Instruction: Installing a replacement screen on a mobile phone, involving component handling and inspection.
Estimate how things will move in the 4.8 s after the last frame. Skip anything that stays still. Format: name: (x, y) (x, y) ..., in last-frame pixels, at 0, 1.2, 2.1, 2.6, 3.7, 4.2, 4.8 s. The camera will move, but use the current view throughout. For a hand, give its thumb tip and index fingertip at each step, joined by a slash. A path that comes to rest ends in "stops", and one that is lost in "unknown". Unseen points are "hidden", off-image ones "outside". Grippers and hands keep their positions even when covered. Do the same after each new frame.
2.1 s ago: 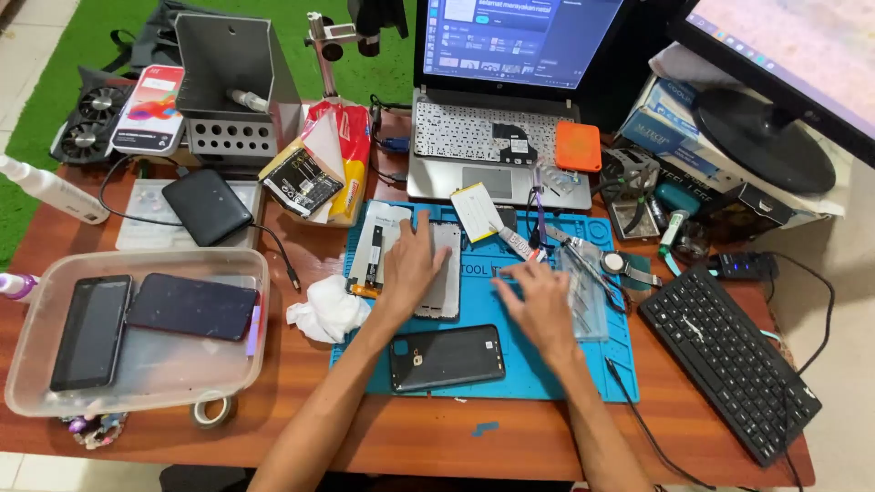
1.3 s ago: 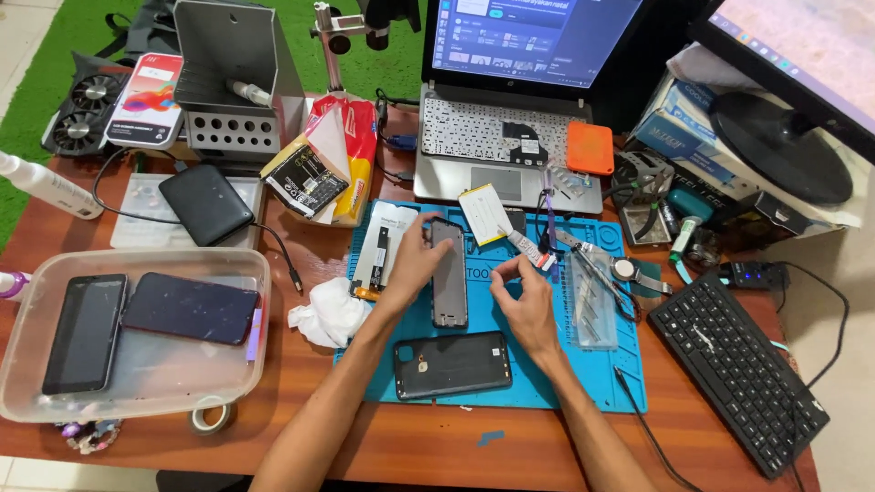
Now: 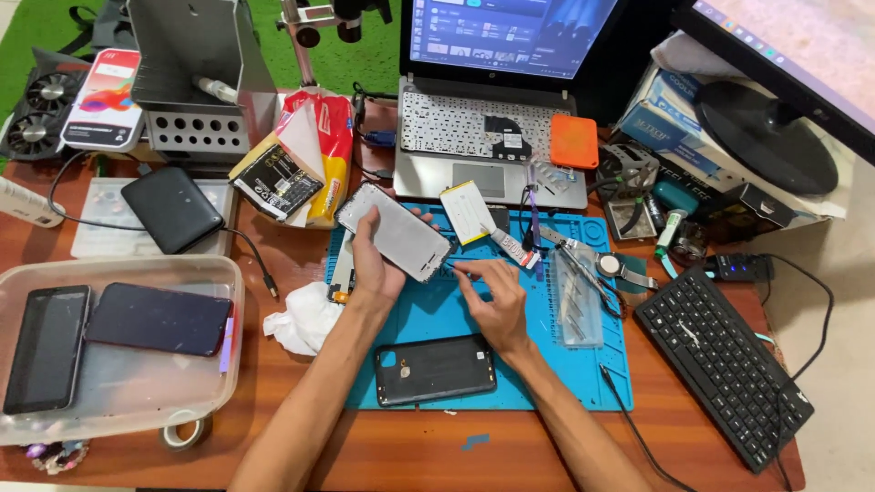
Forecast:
small precision screwdriver: (463, 272) (460, 276) (449, 283) (449, 284) (455, 284) (454, 285) (463, 281)
left hand: (372, 204)/(401, 195) (379, 211)/(411, 204) (354, 198)/(417, 197) (345, 198)/(423, 196) (358, 203)/(437, 209) (358, 204)/(435, 209) (344, 202)/(419, 201)
right hand: (457, 270)/(453, 264) (464, 273)/(454, 268) (447, 290)/(446, 284) (448, 291)/(445, 285) (455, 287)/(449, 284) (454, 288)/(450, 287) (459, 281)/(457, 280)

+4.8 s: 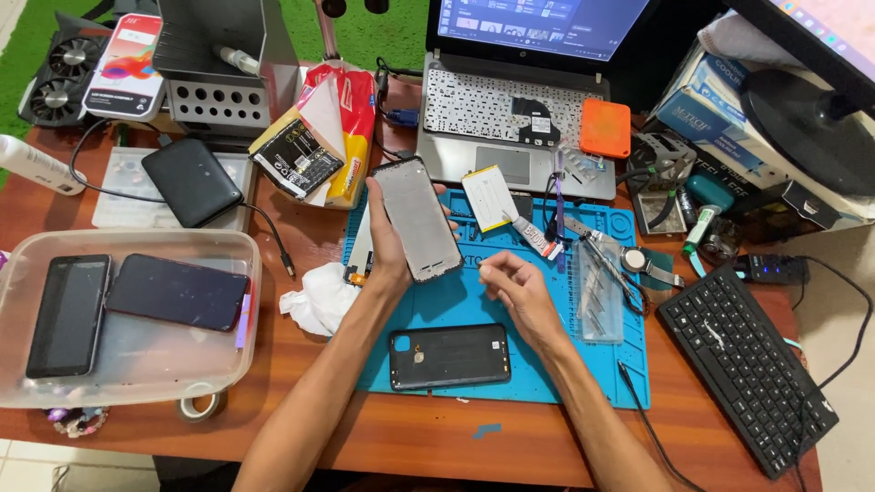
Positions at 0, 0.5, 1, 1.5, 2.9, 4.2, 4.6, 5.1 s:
small precision screwdriver: (484, 269) (476, 271) (473, 266) stops
left hand: (367, 182)/(444, 185) (368, 193)/(426, 184) (360, 193)/(425, 183) (359, 192)/(426, 185) (365, 188)/(435, 190) (365, 190)/(415, 180) stops

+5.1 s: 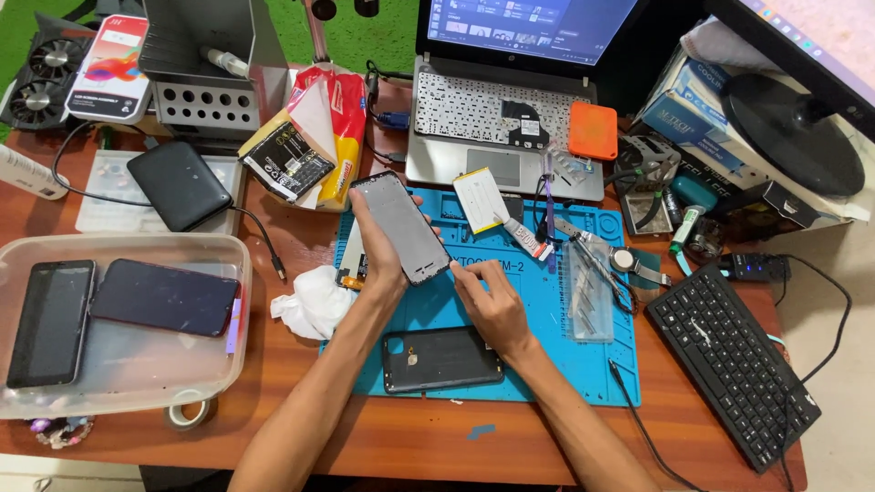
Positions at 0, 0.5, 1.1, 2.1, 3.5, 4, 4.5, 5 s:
grey phone mid-frame: (401, 227) (408, 231) (404, 223) (431, 237) stops
small precision screwdriver: (458, 268) (463, 259) (476, 266) (487, 263) (470, 266) (474, 272) (480, 265) (471, 263)
left hand: (349, 190)/(407, 182) (361, 194)/(426, 195) (356, 184)/(430, 189) (450, 207)/(435, 215) (426, 213)/(419, 201) (433, 208)/(435, 209) (437, 214)/(437, 212) (439, 213)/(439, 211)
right hand: (460, 269)/(454, 269) (467, 259)/(459, 259) (470, 262)/(468, 252) (479, 257)/(477, 250) (463, 261)/(456, 254) (465, 267)/(462, 266) (471, 258)/(465, 253) (464, 258)/(459, 251)

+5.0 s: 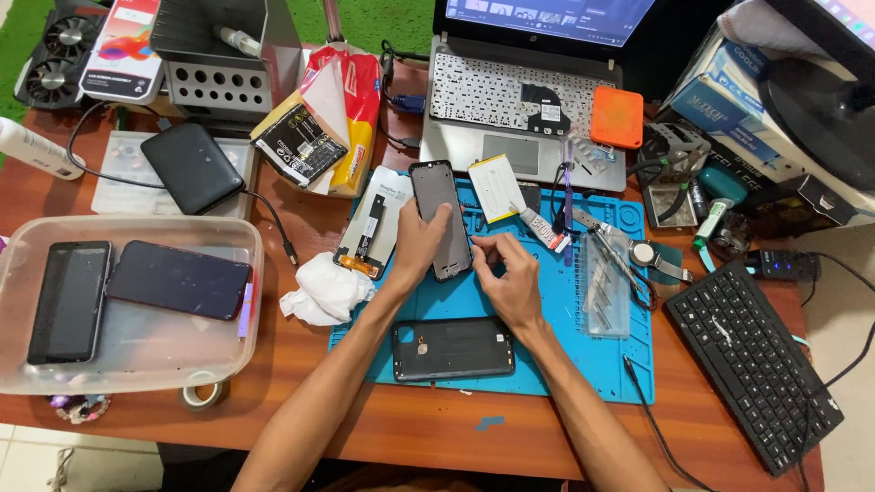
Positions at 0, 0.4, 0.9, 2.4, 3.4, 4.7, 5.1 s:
small precision screwdriver: (485, 253) (487, 260) (491, 273) (493, 273) (489, 268) (487, 265) (486, 274)
right hand: (479, 247)/(473, 241) (478, 251)/(473, 246) (482, 266)/(479, 264) (485, 268)/(481, 265) (480, 261)/(475, 263) (479, 256)/(473, 258) (479, 269)/(475, 269)

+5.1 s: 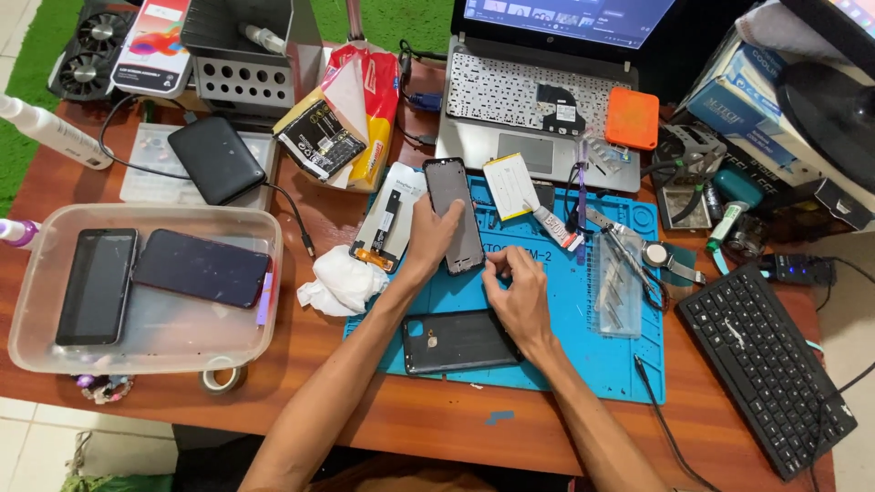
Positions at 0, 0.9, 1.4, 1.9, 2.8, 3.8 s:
small precision screwdriver: (499, 269) (502, 270) (501, 263) (499, 262) (500, 262) (524, 239)
right hand: (492, 265)/(488, 264) (493, 265)/(489, 266) (492, 256)/(488, 255) (491, 255)/(488, 255) (493, 254)/(488, 255) (514, 241)/(507, 225)

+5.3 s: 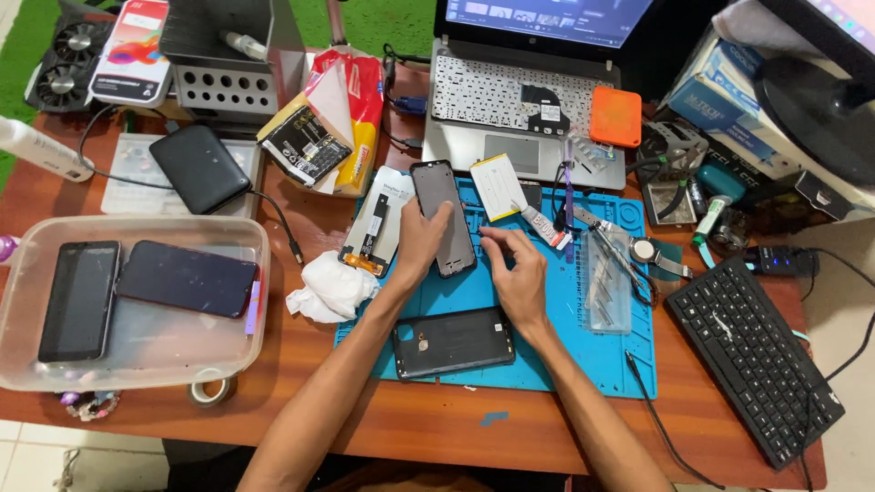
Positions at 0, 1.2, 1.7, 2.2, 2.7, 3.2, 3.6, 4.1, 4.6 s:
small precision screwdriver: (496, 243) (483, 227) (483, 235) (487, 236) (488, 249) (485, 256) (487, 258) (486, 257) (487, 251)
left hand: (449, 200)/(447, 200) (449, 198)/(454, 198) (446, 201)/(451, 198) (442, 197)/(446, 191) (434, 194)/(436, 188) stops
right hand: (486, 236)/(479, 230) (471, 217)/(467, 214) (471, 227)/(468, 225) (475, 225)/(472, 223) (476, 240)/(474, 240) (475, 250)/(470, 244) (476, 251)/(472, 244) (475, 248)/(475, 247) (477, 241)/(477, 242)

